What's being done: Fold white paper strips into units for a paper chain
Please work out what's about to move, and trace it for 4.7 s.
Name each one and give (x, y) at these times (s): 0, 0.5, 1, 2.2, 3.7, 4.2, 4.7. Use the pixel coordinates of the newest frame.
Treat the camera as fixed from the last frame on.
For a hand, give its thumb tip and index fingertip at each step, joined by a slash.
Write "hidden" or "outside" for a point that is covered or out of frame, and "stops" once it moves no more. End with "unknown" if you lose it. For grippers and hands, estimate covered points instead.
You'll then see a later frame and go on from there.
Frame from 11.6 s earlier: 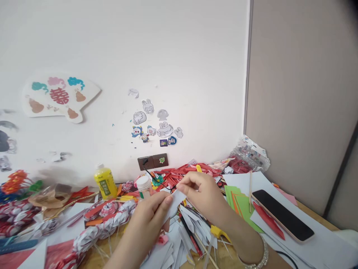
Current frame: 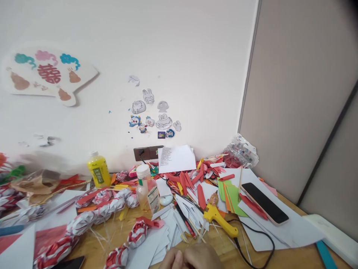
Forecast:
folded white paper strip: hidden outside outside outside outside outside (189, 261)
right hand: (174, 266)/outside (185, 268)/outside (183, 259)/(183, 267) (191, 257)/(179, 256) (191, 253)/(189, 258) (191, 250)/(185, 258) (197, 249)/(184, 248)

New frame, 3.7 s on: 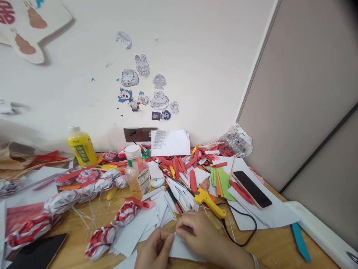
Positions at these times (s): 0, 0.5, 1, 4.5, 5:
folded white paper strip: (181, 248) (180, 248) (177, 242) (168, 241) (167, 243)
right hand: (179, 233)/(177, 238) (180, 231)/(173, 238) (186, 231)/(173, 231) (178, 243)/(168, 218) (177, 241)/(165, 225)

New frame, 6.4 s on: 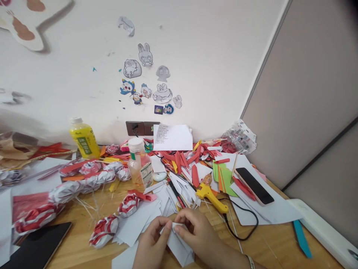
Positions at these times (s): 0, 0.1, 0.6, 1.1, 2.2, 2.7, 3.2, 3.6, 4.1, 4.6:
folded white paper strip: (179, 245) (180, 244) (182, 241) (181, 239) (180, 236) (181, 240) (179, 219) (171, 207) (173, 209) (175, 210)
left hand: (174, 221)/(174, 226) (174, 221)/(174, 227) (177, 223)/(178, 229) (177, 223)/(177, 231) (177, 225)/(176, 234) (180, 229)/(177, 242) (173, 220)/(171, 235) (173, 221)/(168, 236) (173, 221)/(169, 238) (181, 228)/(180, 236)
right hand: (176, 226)/(175, 225) (177, 225)/(175, 225) (178, 225)/(175, 225) (179, 222)/(176, 224) (180, 219)/(177, 226) (179, 222)/(177, 230) (187, 225)/(180, 224) (179, 229)/(170, 228) (173, 232)/(174, 228) (178, 227)/(176, 221)

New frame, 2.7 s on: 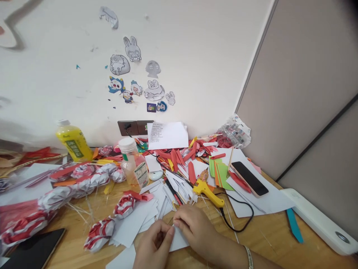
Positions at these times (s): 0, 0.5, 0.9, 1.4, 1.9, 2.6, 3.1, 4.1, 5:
folded white paper strip: (178, 238) (176, 217) (167, 206) (169, 208) (171, 209) (168, 210) (169, 211) (177, 214) (173, 215)
left hand: (177, 227)/(174, 240) (169, 219)/(168, 234) (169, 220)/(165, 235) (169, 220)/(166, 237) (178, 226)/(177, 234) (175, 225)/(175, 239) (176, 224)/(175, 237) unknown
right hand: (176, 220)/(174, 228) (183, 223)/(177, 222) (176, 228)/(166, 227) (170, 231)/(171, 227) (175, 226)/(172, 220) (176, 224)/(171, 219) (176, 225)/(171, 221) (186, 198)/(183, 203) (182, 206)/(176, 205)

